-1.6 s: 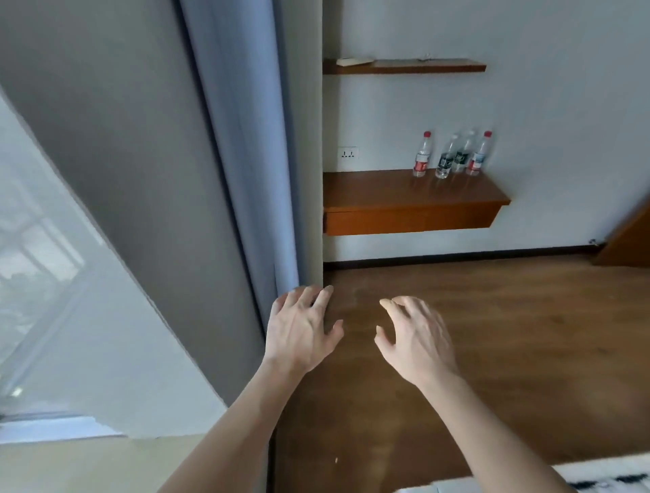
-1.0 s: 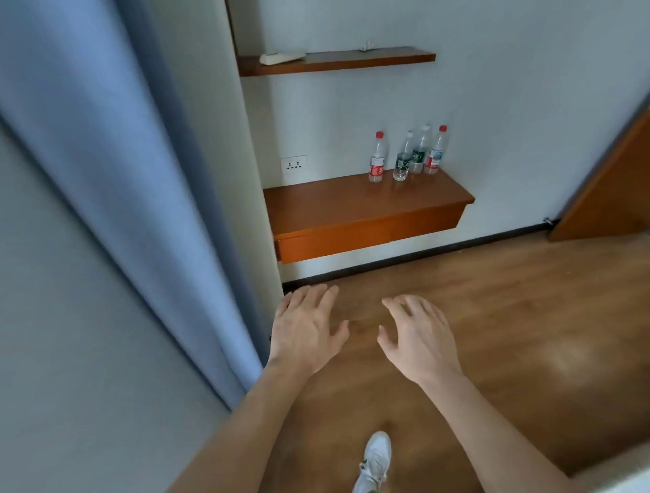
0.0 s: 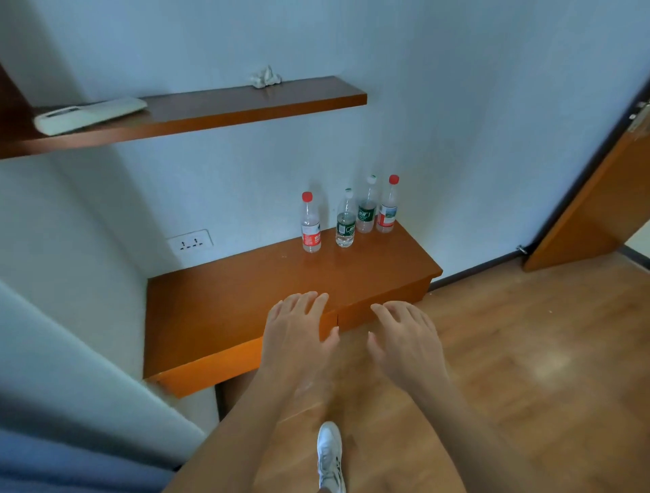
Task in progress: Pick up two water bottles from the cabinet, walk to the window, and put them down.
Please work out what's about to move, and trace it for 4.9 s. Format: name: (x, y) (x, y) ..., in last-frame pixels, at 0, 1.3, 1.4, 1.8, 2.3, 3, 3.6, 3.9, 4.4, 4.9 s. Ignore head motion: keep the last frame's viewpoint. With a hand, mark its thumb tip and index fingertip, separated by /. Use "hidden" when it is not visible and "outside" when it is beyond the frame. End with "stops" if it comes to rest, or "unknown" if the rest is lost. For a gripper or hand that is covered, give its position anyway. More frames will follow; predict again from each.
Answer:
red-capped water bottle with red and white label: (310, 224) (309, 219) (309, 221) (309, 223) (307, 209) (247, 224) (208, 369) outside outside hidden
white-capped water bottle with green label: (346, 220) (345, 215) (346, 217) (342, 214) (341, 191) (295, 198) (220, 292) (212, 439) outside hidden
left hand: (339, 323)/(325, 291) (324, 228)/(299, 216) (328, 225)/(301, 217) (324, 220)/(301, 218) (323, 203)/(301, 199) (265, 208)/(233, 211) (219, 335)/(188, 367) outside unknown
right hand: (364, 336)/(373, 311) (343, 226)/(354, 213) (340, 227)/(350, 214) (333, 227)/(340, 214) (325, 197)/(335, 186) (278, 206)/(286, 189) (223, 317)/(203, 297) (238, 476)/(192, 460) outside unknown

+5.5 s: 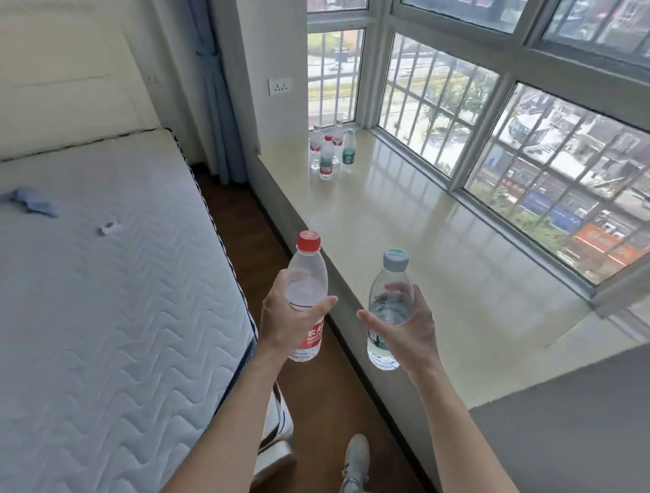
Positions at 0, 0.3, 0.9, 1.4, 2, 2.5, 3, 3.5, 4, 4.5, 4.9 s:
red-capped water bottle with red and white label: (307, 296) (313, 233) (248, 175) (203, 113) (233, 73) (283, 62) (325, 62) (352, 120) (366, 149) (362, 154) (364, 161)
white-capped water bottle with green label: (390, 309) (380, 223) (294, 165) (246, 107) (269, 80) (309, 65) (346, 84) (366, 132) (376, 157) (374, 162) (378, 172)
left hand: (335, 301)/(307, 273) (334, 240)/(306, 223) (268, 187)/(243, 178) (227, 133)/(205, 118) (249, 91)/(237, 81) (296, 80)/(288, 71) (332, 76)/(337, 77) (356, 140)/(359, 136) (368, 167)/(369, 161) (364, 171)/(365, 169) (364, 180)/(366, 173)
right hand: (358, 316)/(386, 294) (352, 242)/(371, 225) (279, 187)/(292, 177) (239, 129)/(253, 121) (261, 98)/(276, 95) (303, 87)/(317, 82) (343, 107)/(356, 104) (359, 151)/(372, 152) (370, 172)/(380, 172) (366, 174)/(380, 180) (369, 184)/(382, 189)

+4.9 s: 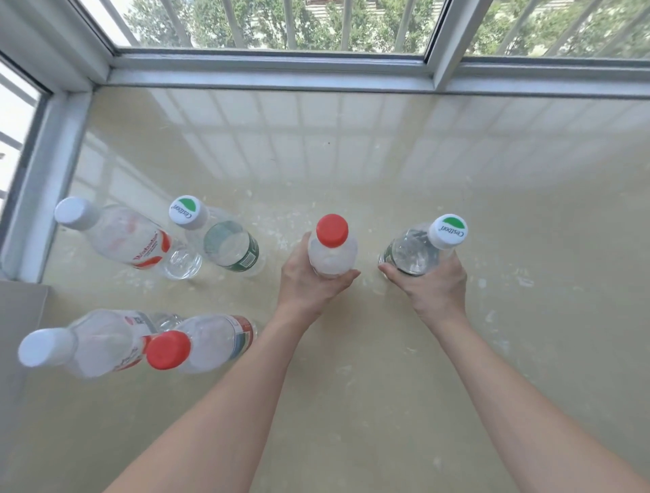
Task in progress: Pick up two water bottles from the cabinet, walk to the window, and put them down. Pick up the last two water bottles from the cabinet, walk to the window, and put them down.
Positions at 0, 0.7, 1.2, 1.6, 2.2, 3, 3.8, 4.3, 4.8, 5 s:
red-capped water bottle with red and white label: (332, 249) (334, 246) (349, 271) (349, 271) (349, 271) (349, 271) hidden hidden hidden hidden
left hand: (358, 273)/(332, 247) (349, 280)/(323, 251) (352, 368)/(324, 307) (473, 449)/(398, 269) unknown
right hand: (379, 266)/(412, 242) (378, 277)/(408, 251) (452, 358)/(451, 316) (618, 418)/(600, 298) unknown

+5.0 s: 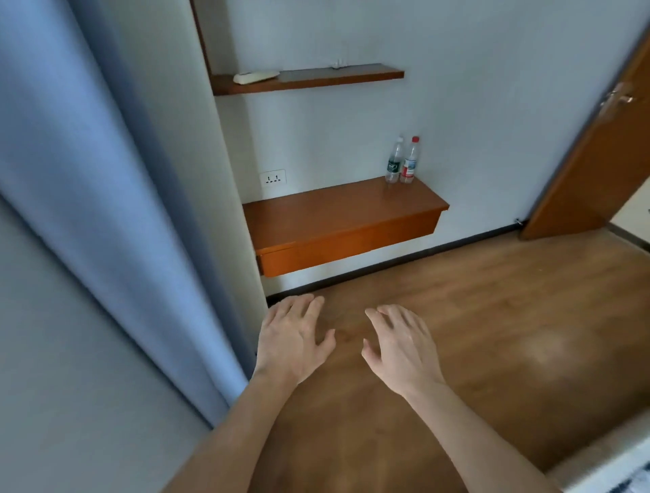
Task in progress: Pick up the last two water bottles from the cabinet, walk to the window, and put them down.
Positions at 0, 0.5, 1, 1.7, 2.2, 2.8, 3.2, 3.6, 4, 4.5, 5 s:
white-capped water bottle with green label: (395, 161) (395, 161) (395, 161) (395, 161) (395, 161) (394, 160) (395, 158) (401, 140) (403, 123) (378, 136) (370, 163)
red-capped water bottle with blue and red label: (410, 161) (410, 161) (410, 161) (410, 161) (410, 161) (410, 161) (411, 155) (423, 137) (430, 128) (400, 134) (376, 153)
left hand: (333, 328)/(321, 299) (401, 243)/(392, 225) (446, 185)/(438, 174) (433, 150)/(427, 143) (406, 160)/(397, 158) (405, 161)/(388, 158) (405, 162)/(393, 155) (414, 141)/(402, 138) (414, 123)/(403, 119) (390, 133)/(378, 131) (377, 157)/(363, 159)
right hand: (366, 346)/(371, 318) (414, 262)/(421, 243) (454, 202)/(461, 190) (444, 159)/(448, 150) (436, 168)/(437, 161) (408, 166)/(411, 160) (406, 164)/(409, 156) (416, 144)/(422, 136) (421, 133)/(428, 125) (393, 141)/(396, 131) (380, 161)/(367, 156)

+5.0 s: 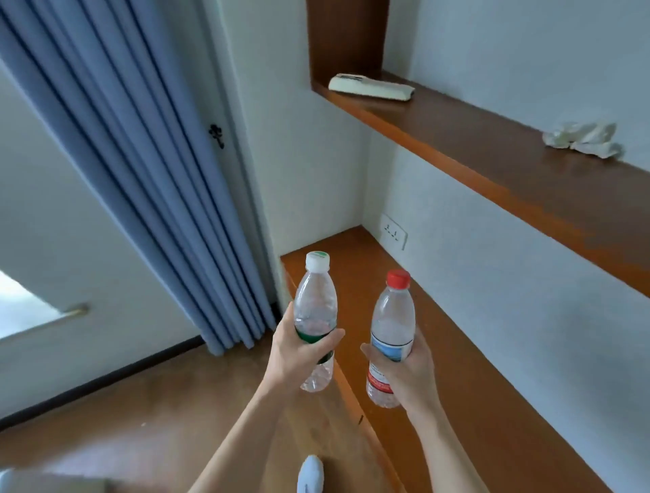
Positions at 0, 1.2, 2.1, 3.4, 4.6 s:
white-capped water bottle with green label: (316, 321) outside outside outside outside
red-capped water bottle with blue and red label: (391, 338) outside outside outside outside
left hand: (344, 332)/(320, 304) outside outside outside outside
right hand: (362, 351)/(384, 322) outside outside outside outside

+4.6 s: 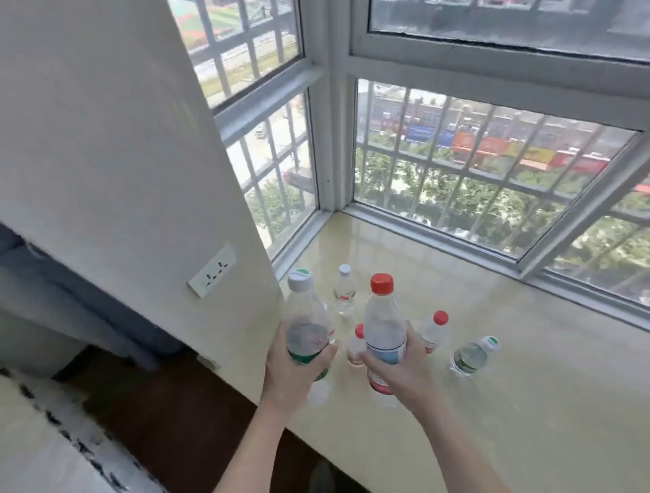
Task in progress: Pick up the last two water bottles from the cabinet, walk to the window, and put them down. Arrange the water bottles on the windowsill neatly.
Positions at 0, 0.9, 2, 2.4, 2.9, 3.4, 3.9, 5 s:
white-capped water bottle with green label: (307, 330) (427, 356) (429, 370) (427, 369) (425, 371) stops
red-capped water bottle with blue and red label: (384, 333) (481, 382) (470, 394) (471, 394) (468, 393) stops
left hand: (338, 351)/(313, 325) (425, 391)/(417, 364) (422, 392)/(419, 361) (419, 392)/(416, 365) (418, 395)/(414, 366) (412, 399)/(411, 371) (398, 409)/(397, 370) (328, 333)/(327, 311)
right hand: (360, 357)/(377, 334) (451, 408)/(472, 396) (444, 404)/(471, 395) (446, 403)/(463, 391) (442, 407)/(454, 401) (444, 414)/(455, 403) (451, 433)/(470, 413) (345, 348)/(364, 326)

